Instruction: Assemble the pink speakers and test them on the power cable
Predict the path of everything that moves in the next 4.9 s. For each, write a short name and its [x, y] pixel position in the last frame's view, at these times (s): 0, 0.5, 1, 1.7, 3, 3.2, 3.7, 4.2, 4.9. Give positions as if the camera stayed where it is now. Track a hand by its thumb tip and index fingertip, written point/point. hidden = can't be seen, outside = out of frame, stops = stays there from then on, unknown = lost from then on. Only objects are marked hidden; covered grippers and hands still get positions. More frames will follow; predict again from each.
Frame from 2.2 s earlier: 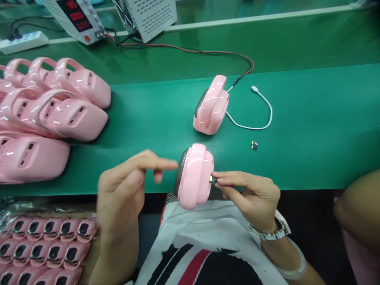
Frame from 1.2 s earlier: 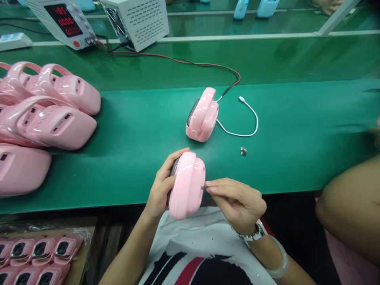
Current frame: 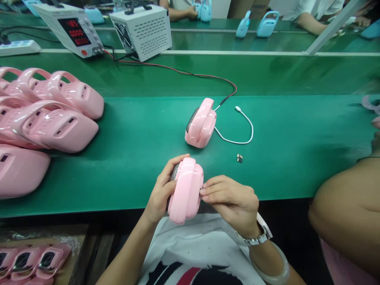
right hand: [208, 195]/[202, 204] [292, 163]/[308, 157] [194, 191]/[205, 177] [194, 196]/[210, 187] [212, 125]/[210, 102] [212, 129]/[212, 102] [209, 127]/[211, 102] [212, 132]/[216, 126] [241, 158]/[250, 164]

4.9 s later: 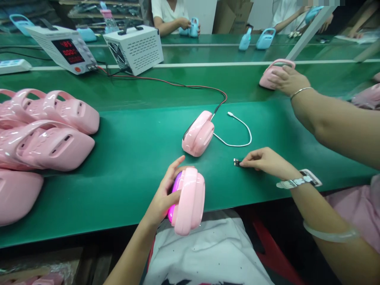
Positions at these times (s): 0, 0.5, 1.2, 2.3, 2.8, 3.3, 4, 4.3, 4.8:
pink speaker with handle: [188, 199] [186, 200] [186, 201] [178, 201] [181, 200] [184, 208] [181, 204] [178, 207] [178, 202]
pink speaker with handle: [198, 135] [197, 135] [197, 135] [199, 134] [199, 134] [199, 134] [199, 134] [195, 138] [187, 135]
left hand: [187, 188]/[183, 159] [184, 188]/[184, 167] [185, 191]/[186, 168] [180, 189]/[181, 171] [182, 195]/[182, 171] [189, 201]/[179, 176] [184, 192]/[177, 175] [174, 191]/[173, 173] unknown
right hand: [237, 163]/[247, 167] [201, 124]/[201, 120] [202, 128]/[202, 119] [190, 200]/[192, 173] [191, 198]/[192, 171] [197, 203]/[198, 207] [224, 147]/[223, 144] [202, 134]/[198, 131] [186, 115]/[201, 135]

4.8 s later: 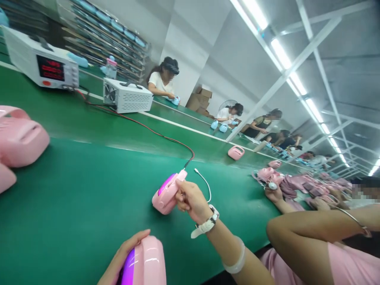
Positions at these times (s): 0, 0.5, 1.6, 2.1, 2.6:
pink speaker with handle: outside [145, 284] hidden hidden [153, 228]
pink speaker with handle: [169, 193] [169, 195] [212, 155] [220, 154] [232, 154]
right hand: [176, 178]/[181, 196] [177, 195]/[173, 192] [215, 141]/[215, 146] unknown

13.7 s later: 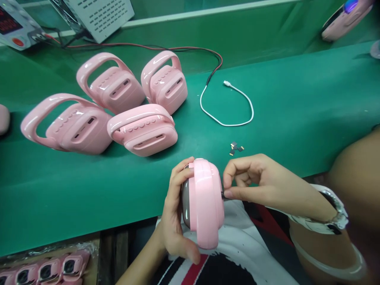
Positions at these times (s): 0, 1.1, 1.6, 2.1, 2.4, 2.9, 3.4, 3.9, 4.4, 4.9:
small black memory card: [223, 194] [236, 241] [253, 242] [243, 190] [226, 193] [224, 194] [223, 195] [223, 195] hidden hidden
left hand: [191, 284]/[191, 170] [262, 260]/[232, 232] [240, 242]/[255, 249] [194, 200]/[189, 159] [202, 187]/[195, 160] [201, 185]/[196, 160] [204, 188]/[195, 161] [203, 190]/[194, 162] [204, 186]/[198, 162] [207, 192]/[202, 161]
right hand: [223, 193]/[227, 192] outside [256, 254]/[256, 253] [242, 190]/[247, 201] [226, 193]/[233, 199] [222, 192]/[231, 200] [218, 195]/[227, 202] [222, 199]/[228, 191] [219, 201]/[232, 193] [238, 160]/[239, 160]

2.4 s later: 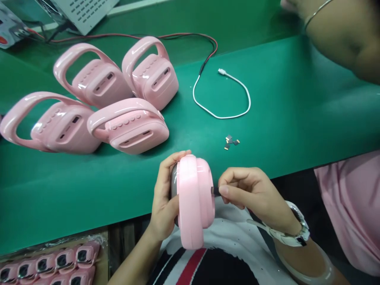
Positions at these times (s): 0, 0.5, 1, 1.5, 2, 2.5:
right hand: [215, 191]/[223, 197] [211, 190]/[220, 197] [206, 193]/[216, 200] [211, 197]/[219, 188] [207, 199]/[223, 191] [231, 156]/[233, 155]

